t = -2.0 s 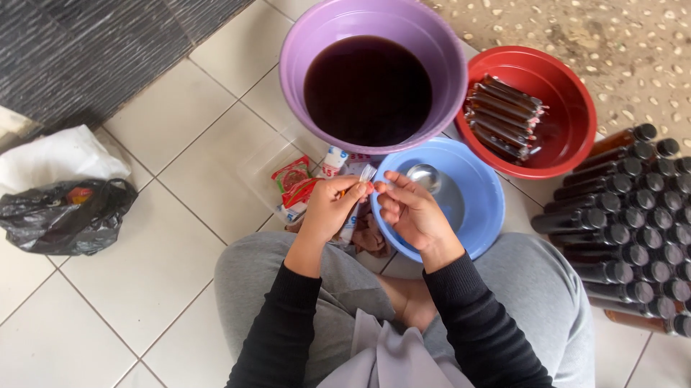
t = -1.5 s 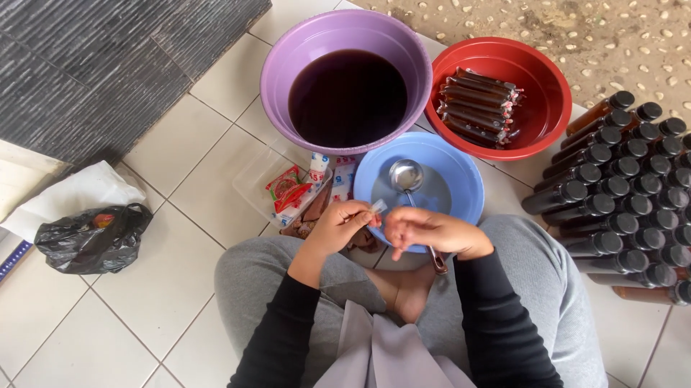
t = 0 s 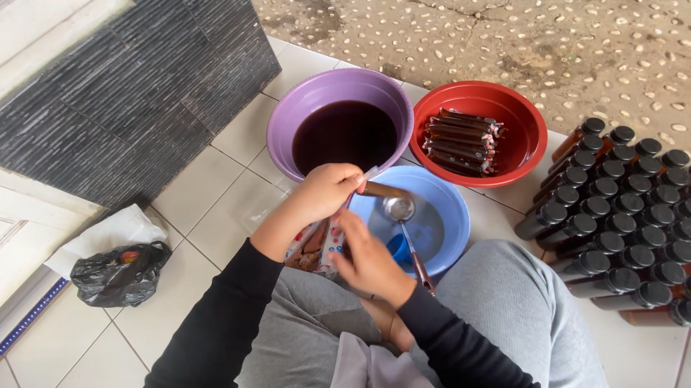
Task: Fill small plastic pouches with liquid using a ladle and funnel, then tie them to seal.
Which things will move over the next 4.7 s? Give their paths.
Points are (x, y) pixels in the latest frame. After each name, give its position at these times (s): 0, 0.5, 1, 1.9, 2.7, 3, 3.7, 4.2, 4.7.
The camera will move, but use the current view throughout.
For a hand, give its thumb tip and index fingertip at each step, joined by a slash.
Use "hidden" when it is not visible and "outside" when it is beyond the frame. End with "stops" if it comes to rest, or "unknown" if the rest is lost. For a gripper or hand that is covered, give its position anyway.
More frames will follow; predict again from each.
filled plastic pouch of brown liquid: (383, 192) (393, 209) (357, 215) (337, 277) (348, 242) (353, 257) (334, 260) (339, 253) (345, 256)
left hand: (362, 182)/(361, 197) (352, 191)/(355, 203) (354, 207)/(350, 225) (358, 224)/(355, 240) (353, 222)/(354, 238) (363, 238)/(356, 250) (334, 245)/(339, 256) (321, 240)/(330, 244) (340, 247)/(339, 244)
right hand: (331, 252)/(335, 219) (337, 272)/(340, 272) (355, 255)/(359, 270) (363, 236)/(369, 247) (362, 240)/(362, 248) (375, 240)/(370, 233) (356, 239)/(359, 247) (352, 229)/(347, 237) (350, 246)/(344, 240)

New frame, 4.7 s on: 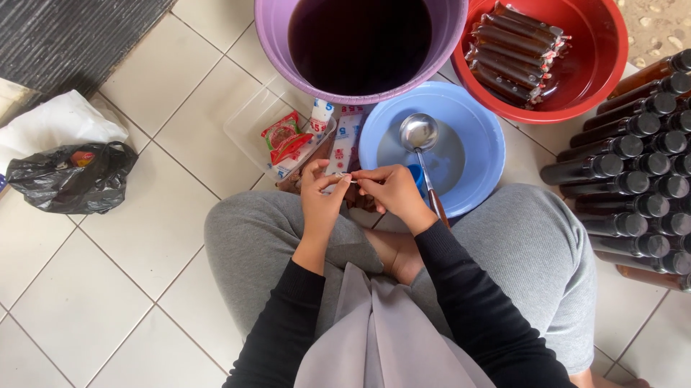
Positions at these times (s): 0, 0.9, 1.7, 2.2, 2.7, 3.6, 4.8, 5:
filled plastic pouch of brown liquid: (354, 192) (364, 195) (540, 106) (517, 58) hidden hidden hidden hidden
clear plastic pouch: hidden hidden hidden hidden hidden hidden (363, 153) (363, 135)
left hand: (349, 180)/(348, 176) (358, 183)/(358, 182) (369, 224)/(361, 231) (370, 243)/(371, 249) (337, 206)/(339, 211) (318, 173)/(315, 174) (324, 171)/(322, 164) (333, 166)/(334, 174)
right hand: (362, 182)/(355, 172) (364, 178)/(363, 176) (619, 109)/(599, 104) (548, 84)/(549, 82) (416, 121)/(406, 118) (314, 181)/(318, 182) (409, 132)/(399, 134) (428, 133)/(418, 135)

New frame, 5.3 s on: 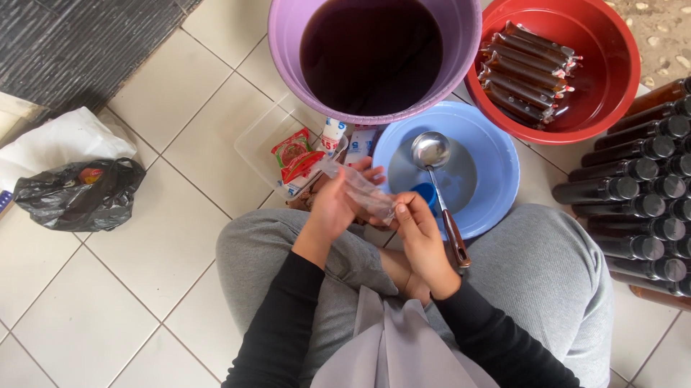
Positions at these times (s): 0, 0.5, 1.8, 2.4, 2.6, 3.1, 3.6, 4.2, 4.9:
clear plastic pouch: (362, 191) (339, 203) (366, 191) hidden hidden hidden hidden hidden hidden
metal ladle with brown handle: (437, 192) (437, 192) (437, 192) (437, 192) (439, 186) (463, 170) (475, 95) (407, 89) (400, 122)
small blue funnel: (423, 195) (423, 195) (404, 174) (379, 179) (363, 165) (354, 145) (348, 142) (358, 141) (352, 134)
left hand: (341, 166)/(369, 159) (322, 161)/(331, 151) (383, 195)/(379, 178) (377, 181)/(372, 192) (366, 167)/(358, 179) (354, 142)/(352, 147) (352, 147)/(347, 146) (358, 145)/(355, 151) (357, 142)/(355, 143)
right hand: (399, 202)/(392, 205) (370, 253)/(367, 254) (415, 197)/(413, 194) (430, 197)/(443, 172) (442, 249)/(448, 225) (475, 176)/(486, 173) (523, 129)/(529, 123) (437, 96)/(444, 90) (472, 156)/(482, 139)

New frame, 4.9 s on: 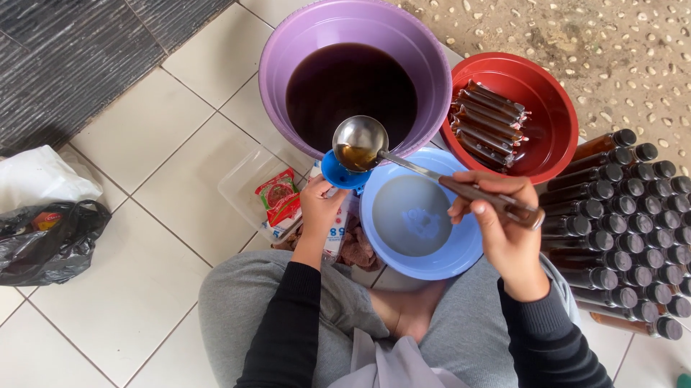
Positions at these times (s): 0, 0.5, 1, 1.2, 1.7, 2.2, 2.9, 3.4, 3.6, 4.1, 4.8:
metal ladle with brown handle: (423, 172) (426, 200) (450, 141) (427, 126) (402, 127) (450, 121) (446, 184) (441, 130) (418, 129) (419, 125) (438, 177)
left hand: (351, 182)/(349, 183) (354, 181)/(355, 175) (355, 184)/(351, 195) (361, 184)/(360, 190) (347, 178)/(347, 181) (354, 180)/(347, 195) (359, 183)/(351, 196) (352, 181)/(351, 177) (348, 178)/(346, 175) (349, 177)/(348, 175) (348, 179)/(344, 192)
right hand: (476, 200)/(483, 186) (465, 273)/(473, 256) (509, 197)/(522, 182) (444, 146)/(457, 142) (424, 135)/(432, 129) (529, 123)/(495, 115) (501, 278)/(508, 259) (484, 183)/(501, 167) (420, 154)/(437, 143) (446, 131)/(455, 125) (517, 225)/(523, 202)

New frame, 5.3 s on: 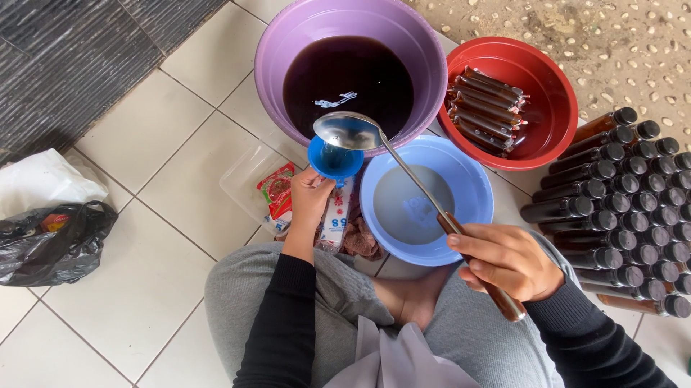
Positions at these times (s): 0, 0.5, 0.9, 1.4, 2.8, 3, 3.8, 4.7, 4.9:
clear plastic pouch: hidden hidden hidden hidden hidden hidden (366, 237) (393, 264) (407, 270)
metal ladle with brown handle: (417, 183) (420, 120) (412, 123) (414, 135) (436, 226) (419, 208) stops
small blue funnel: (335, 157) (332, 154) (327, 152) (326, 153) (341, 184) (349, 197) (407, 177) stops
left hand: (341, 172)/(340, 161) (334, 172)/(334, 162) (330, 169)/(331, 162) (335, 168)/(334, 167) (352, 206)/(350, 210) (357, 217)/(354, 226) (366, 226)/(372, 230) (398, 260)/(396, 264) (413, 258)/(405, 266)
right hand: (465, 273)/(474, 267) (424, 145)/(441, 138) (427, 127)/(438, 121) (480, 166)/(489, 149) (476, 253)/(471, 261) (425, 262)/(405, 244) (381, 235)/(378, 212) (393, 253)/(386, 258) (404, 252)/(396, 253)

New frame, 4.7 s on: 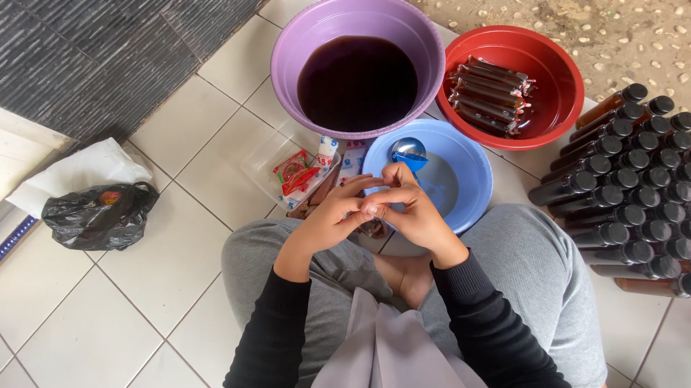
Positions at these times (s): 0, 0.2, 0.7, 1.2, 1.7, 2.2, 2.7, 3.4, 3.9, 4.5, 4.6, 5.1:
clear plastic pouch: (370, 216) (381, 219) (410, 266) (328, 192) (260, 173) (222, 182) (231, 172) stops
red and green packet of rubber bands: (295, 172) (295, 172) (295, 172) (295, 172) (291, 173) (286, 173) (292, 160) (295, 150) (293, 156) (280, 157) stops
thin rubber band: hidden hidden hidden hidden hidden hidden hidden hidden hidden (284, 171) (274, 168) (290, 184)
left hand: (374, 211)/(375, 218) (385, 208)/(381, 218) (413, 220)/(413, 238) (311, 174)/(318, 173) (232, 176)/(243, 178) (225, 179)/(243, 184) (235, 173)/(251, 173) stops
right hand: (369, 205)/(362, 209) (379, 203)/(370, 203) (440, 266)/(396, 296) (326, 205)/(334, 190) (262, 181)/(261, 165) (305, 183)/(298, 180) (305, 176)/(300, 177) (311, 165)/(311, 163) (301, 170)/(303, 170) (296, 165)/(294, 164) (292, 180)/(288, 175) (299, 194)/(296, 189)

